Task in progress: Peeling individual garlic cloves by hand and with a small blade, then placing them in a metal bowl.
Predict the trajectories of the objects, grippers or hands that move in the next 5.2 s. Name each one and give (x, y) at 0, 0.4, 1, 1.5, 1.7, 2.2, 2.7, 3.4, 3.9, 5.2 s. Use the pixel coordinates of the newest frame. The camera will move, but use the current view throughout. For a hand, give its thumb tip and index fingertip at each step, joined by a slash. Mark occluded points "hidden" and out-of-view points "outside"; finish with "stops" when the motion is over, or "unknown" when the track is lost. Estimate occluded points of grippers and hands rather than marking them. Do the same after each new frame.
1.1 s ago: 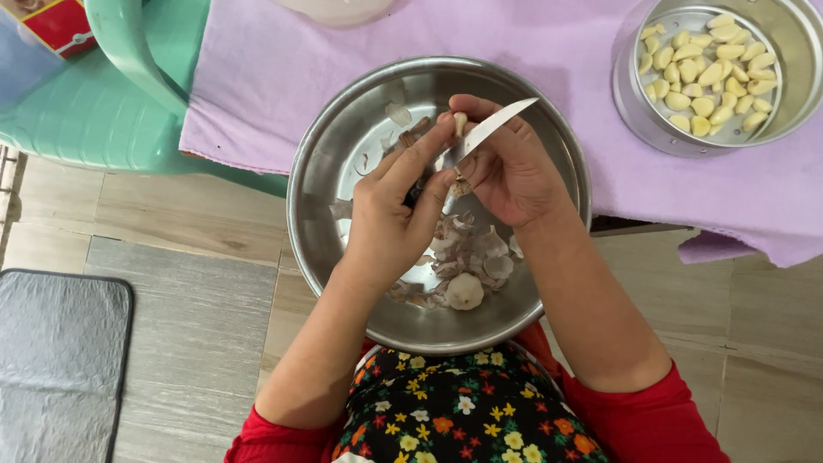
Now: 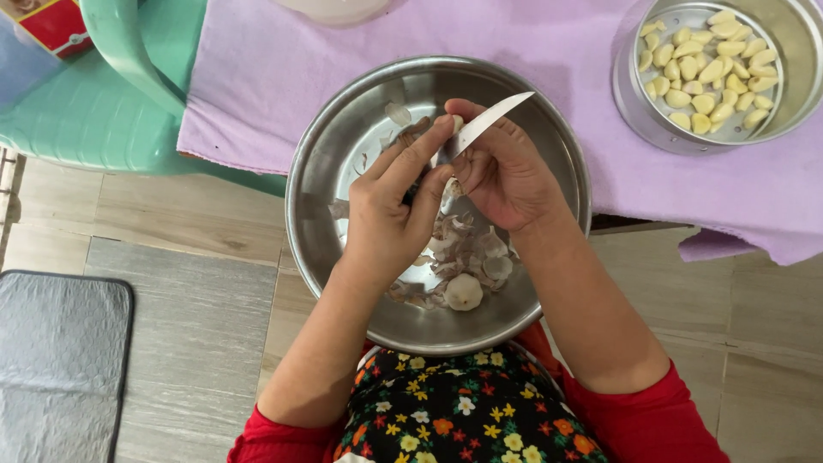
small paring knife: (464, 139) (462, 136) (418, 116) (400, 112) (371, 110) (401, 119) (415, 127) (455, 156) (451, 159) (428, 120)
garlic clove: (457, 125) (455, 124) (454, 139) (418, 138) (396, 139) (428, 152) (447, 158) hidden hidden (448, 151)
left hand: (451, 162)/(451, 113) (443, 162)/(448, 120) (406, 144)/(406, 105) (417, 151)/(415, 150) (395, 145)/(394, 144) (428, 166)/(425, 158) (441, 173)/(433, 163) (433, 180)/(422, 128) (435, 178)/(440, 129) (435, 156)/(432, 144)
right hand: (468, 131)/(454, 105) (468, 131)/(453, 105) (463, 143)/(450, 110) (546, 185)/(494, 139) (513, 195)/(477, 150) (472, 203)/(465, 164) (449, 166)/(442, 148) (452, 153)/(453, 132) (456, 150)/(452, 135) (454, 146)/(452, 134)

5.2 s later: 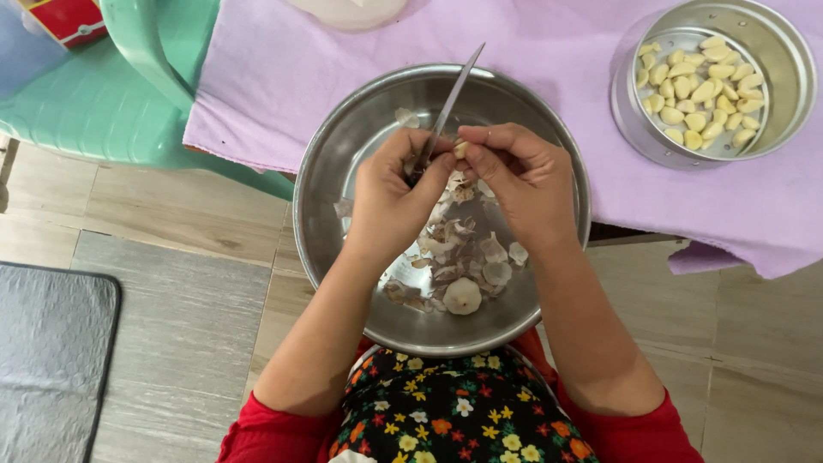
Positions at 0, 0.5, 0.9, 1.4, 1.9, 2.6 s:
left hand: (448, 155)/(446, 143) (443, 158)/(451, 156) (439, 161)/(448, 161) (444, 164)/(451, 158) (442, 162)/(449, 159) (443, 166)/(443, 172)
right hand: (467, 146)/(465, 135) (462, 150)/(460, 135) (453, 153)/(449, 139) (463, 145)/(460, 132) (466, 143)/(465, 130) (466, 155)/(461, 140)

